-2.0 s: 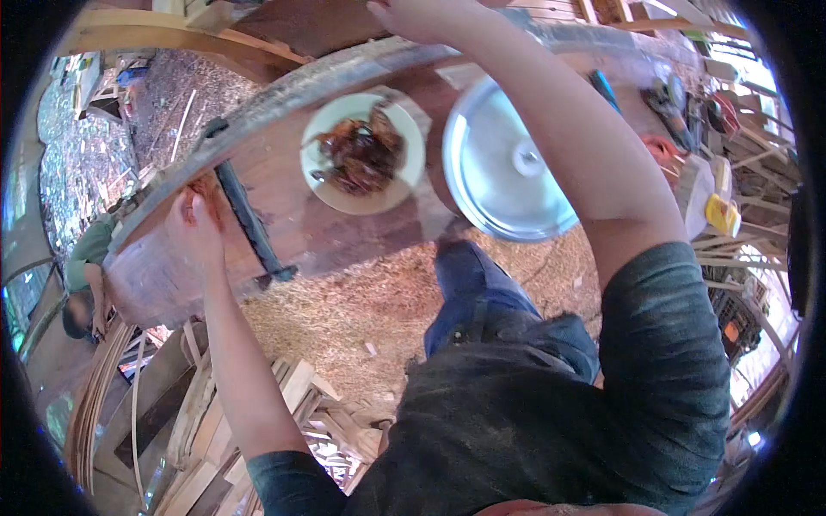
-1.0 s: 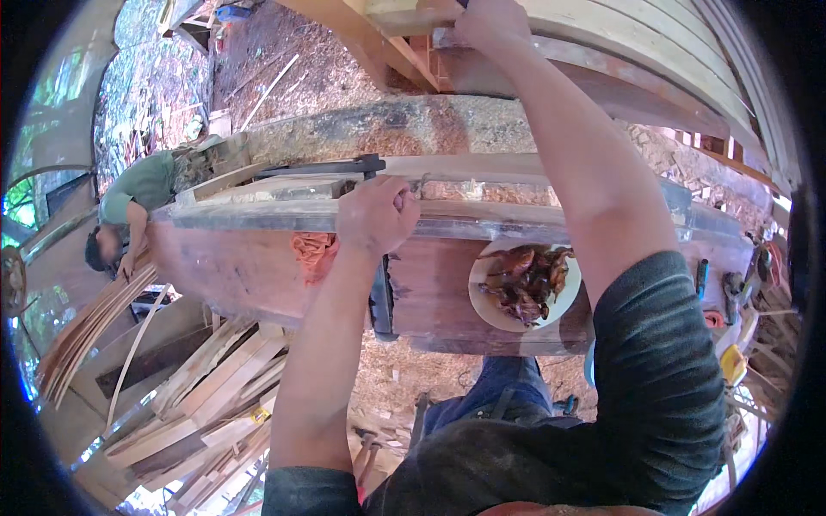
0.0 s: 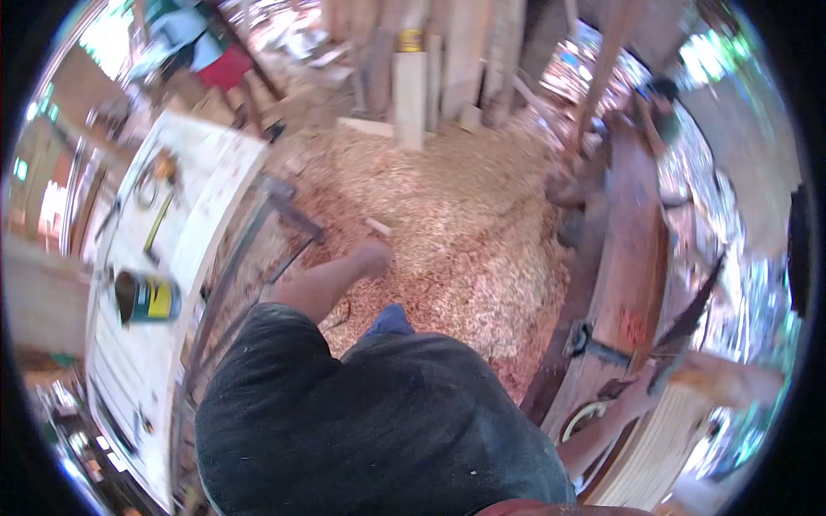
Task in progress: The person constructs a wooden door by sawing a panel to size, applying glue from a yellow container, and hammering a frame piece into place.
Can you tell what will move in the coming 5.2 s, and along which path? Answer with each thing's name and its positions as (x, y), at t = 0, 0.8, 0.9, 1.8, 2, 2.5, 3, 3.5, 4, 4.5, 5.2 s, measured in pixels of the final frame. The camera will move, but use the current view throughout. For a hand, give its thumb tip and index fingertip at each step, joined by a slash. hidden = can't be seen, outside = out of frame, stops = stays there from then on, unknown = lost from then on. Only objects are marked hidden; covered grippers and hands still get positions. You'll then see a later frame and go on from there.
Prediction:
hand saw with dark handle: (684, 325) (398, 128) (404, 116) (250, 147) (264, 164) (267, 146) (263, 144) (264, 139) (259, 145) stops
left hand: (381, 265)/(380, 265) (231, 192)/(211, 209) (293, 134)/(272, 142) (223, 176)/(240, 158) (251, 181)/(258, 183) (269, 148)/(249, 173) (261, 152)/(239, 180) (262, 150)/(239, 177) (252, 156)/(231, 189) (249, 172)/(223, 197) (246, 178)/(219, 201)
right hand: (651, 362)/(652, 362) (432, 138)/(441, 144) (432, 122)/(443, 128) (326, 118)/(296, 110) (325, 128)/(293, 129) (319, 102)/(290, 115) (308, 104)/(281, 116) (305, 104)/(279, 113) (302, 107)/(275, 118) stops

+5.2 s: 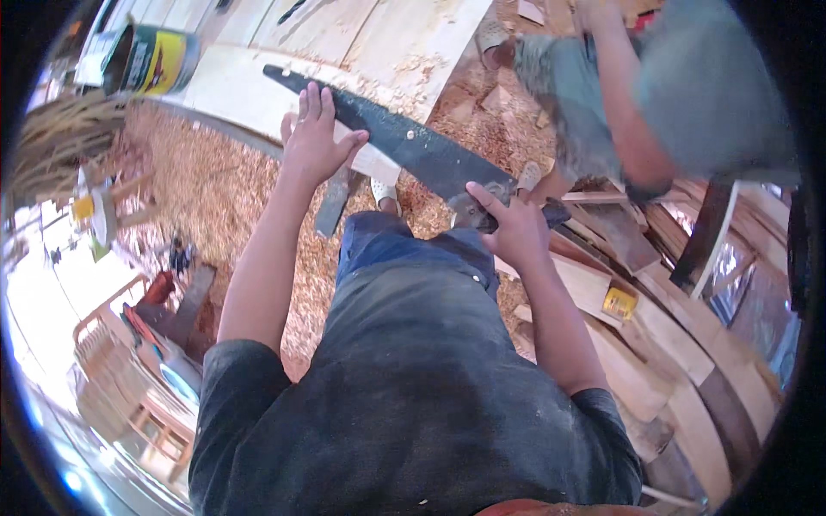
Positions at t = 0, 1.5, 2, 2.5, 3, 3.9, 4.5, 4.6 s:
hand saw with dark handle: (419, 152) (415, 138) (407, 139) (391, 136) (408, 139) (446, 156) (527, 98) (549, 87)
left hand: (364, 134)/(322, 88) (360, 122)/(314, 94) (351, 124)/(315, 90) (329, 113)/(291, 92) (340, 115)/(304, 87) (403, 134)/(348, 97) (376, 129)/(345, 96) (379, 132)/(350, 99)
right hand: (486, 235)/(470, 189) (501, 219)/(481, 171) (485, 227)/(467, 177) (467, 211)/(444, 165) (474, 211)/(458, 161) (515, 234)/(504, 189) (542, 225)/(559, 174) (554, 223)/(577, 174)

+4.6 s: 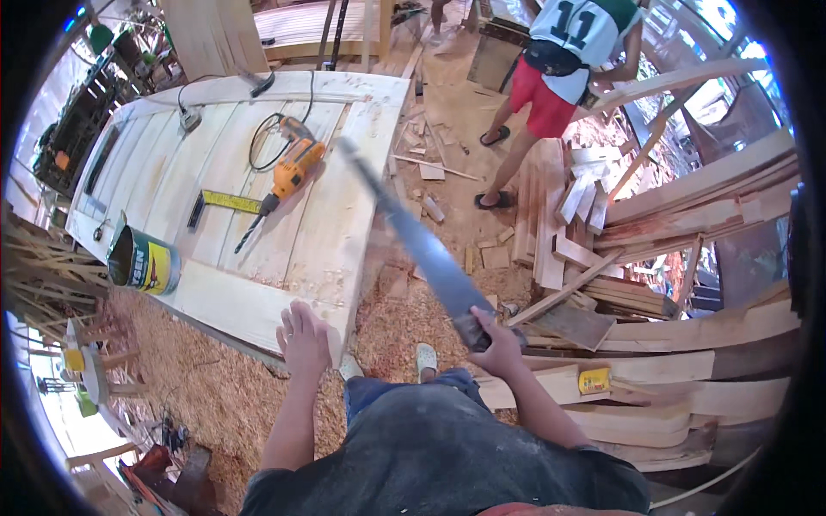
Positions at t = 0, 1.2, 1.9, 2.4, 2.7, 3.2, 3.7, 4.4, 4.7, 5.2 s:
hand saw with dark handle: (429, 258) (489, 128) (442, 122) (410, 104) (418, 109) (396, 99) (388, 98) (383, 93) (392, 100) (380, 95)
left hand: (321, 328)/(295, 306) (360, 209)/(350, 194) (383, 141)/(372, 130) (468, 100)/(462, 110) (474, 100)/(467, 112) (453, 92)/(449, 104) (443, 91)/(437, 101) (433, 88)/(431, 95) (438, 90)/(434, 86) (433, 97)/(428, 103)
right hand: (468, 356)/(471, 313) (546, 174)/(530, 184) (499, 125)/(499, 140) (479, 106)/(479, 121) (484, 106)/(485, 119) (464, 102)/(466, 116) (453, 99)/(452, 113) (445, 99)/(447, 113) (452, 100)/(453, 114) (442, 102)/(446, 115)

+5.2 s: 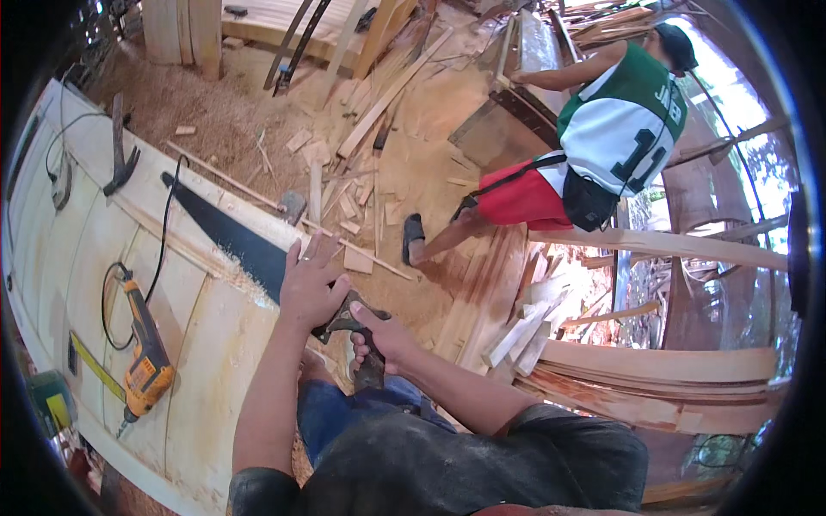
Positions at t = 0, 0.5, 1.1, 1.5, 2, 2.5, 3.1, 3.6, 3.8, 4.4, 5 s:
hand saw with dark handle: (262, 262) (280, 269) (263, 251) (281, 267) (285, 271) (283, 268) (264, 262) (287, 277) (259, 258) (288, 276) (440, 220)
left hand: (349, 284)/(340, 283) (370, 285)/(362, 282) (343, 258)/(335, 252) (362, 270)/(355, 268) (371, 273)/(368, 263) (368, 274)/(359, 256) (355, 269)/(348, 248) (370, 280)/(364, 259) (350, 265)/(345, 249) (381, 278)/(373, 258) (257, 197)/(255, 194)
right hand: (357, 306)/(358, 328) (400, 316)/(398, 336) (381, 292)/(375, 311) (398, 303)/(392, 323) (398, 293)/(393, 313) (392, 292)/(389, 313) (383, 292)/(383, 311) (397, 299)/(392, 315) (376, 290)/(379, 306) (410, 297)/(408, 310) (471, 280)/(475, 262)

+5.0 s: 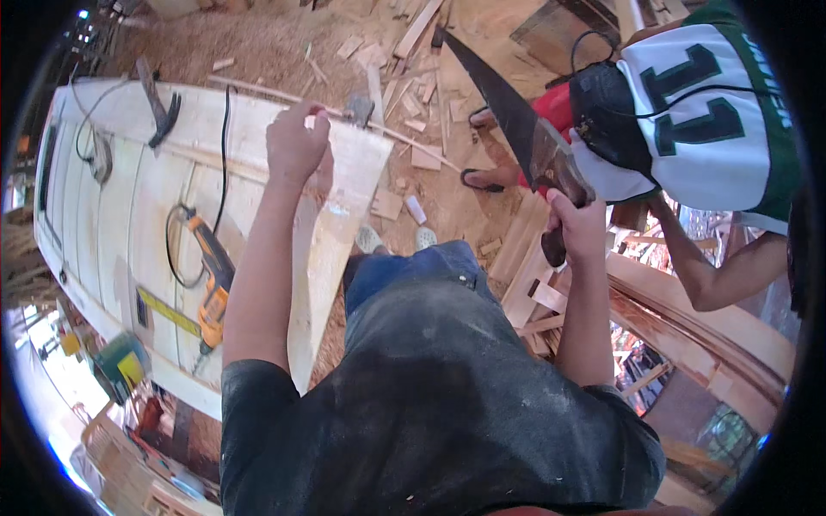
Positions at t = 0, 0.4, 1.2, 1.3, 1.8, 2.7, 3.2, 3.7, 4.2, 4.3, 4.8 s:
hand saw with dark handle: (519, 129) (512, 158) (500, 154) (489, 123) (461, 57) (455, 4) outside outside outside outside outside
yellow extension cord with socket: (101, 157) (101, 157) (101, 157) (101, 157) (101, 157) (101, 157) (101, 157) (101, 157) (101, 157) (106, 137) (79, 124)
left hand: (320, 114)/(317, 111) (342, 120)/(332, 129) (337, 109)/(331, 119) (336, 113)/(329, 125) (327, 140)/(322, 150) (302, 74)/(296, 85) outside (127, 72)/(112, 89) (98, 90)/(94, 100) (87, 95)/(82, 104) (62, 90)/(67, 94)
right hand: (550, 195)/(554, 176) (535, 221)/(549, 200) (521, 194)/(529, 177) (508, 161)/(513, 145) (480, 69)/(479, 65) (462, 14)/(468, 16) outside outside outside outside outside

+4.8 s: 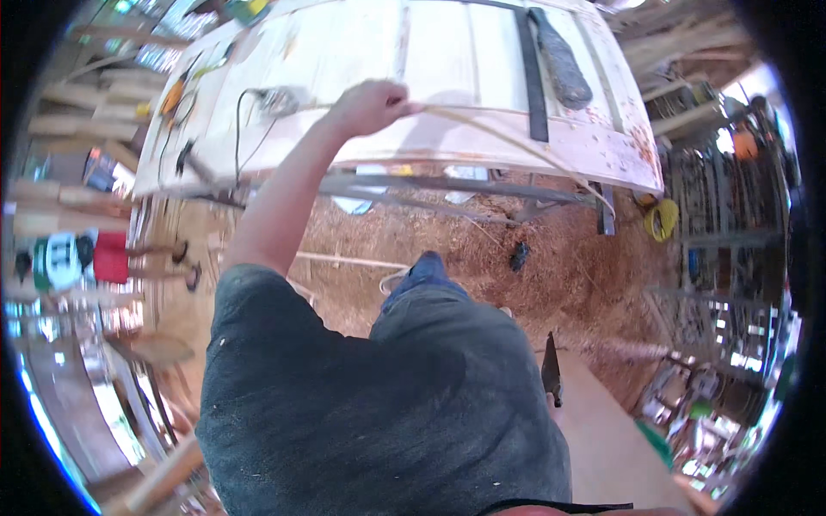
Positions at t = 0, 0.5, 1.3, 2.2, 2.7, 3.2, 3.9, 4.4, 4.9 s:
hand saw with dark handle: (551, 372) (604, 359) (586, 388) (639, 360) (664, 330) (722, 265) (695, 114) (660, 174) (651, 171)
yellow extension cord with socket: (426, 110) (531, 242) (497, 326) (398, 322) (372, 287) stops
left hand: (422, 111)/(396, 113) (592, 292)/(564, 281) (482, 333)/(478, 331) (449, 335)/(448, 327) (595, 172)/(579, 147) (708, 210)/(706, 193) (676, 170)/(663, 162) (673, 187)/(670, 182) (666, 178)/(662, 178)
right hand: (551, 396)/(549, 402) (605, 375)/(603, 375) (593, 406)/(593, 408) (649, 370)/(647, 376) (669, 344)/(666, 349) (730, 305)/(719, 307) (716, 176)/(712, 150) (697, 196)/(685, 179) (692, 197)/(677, 180)

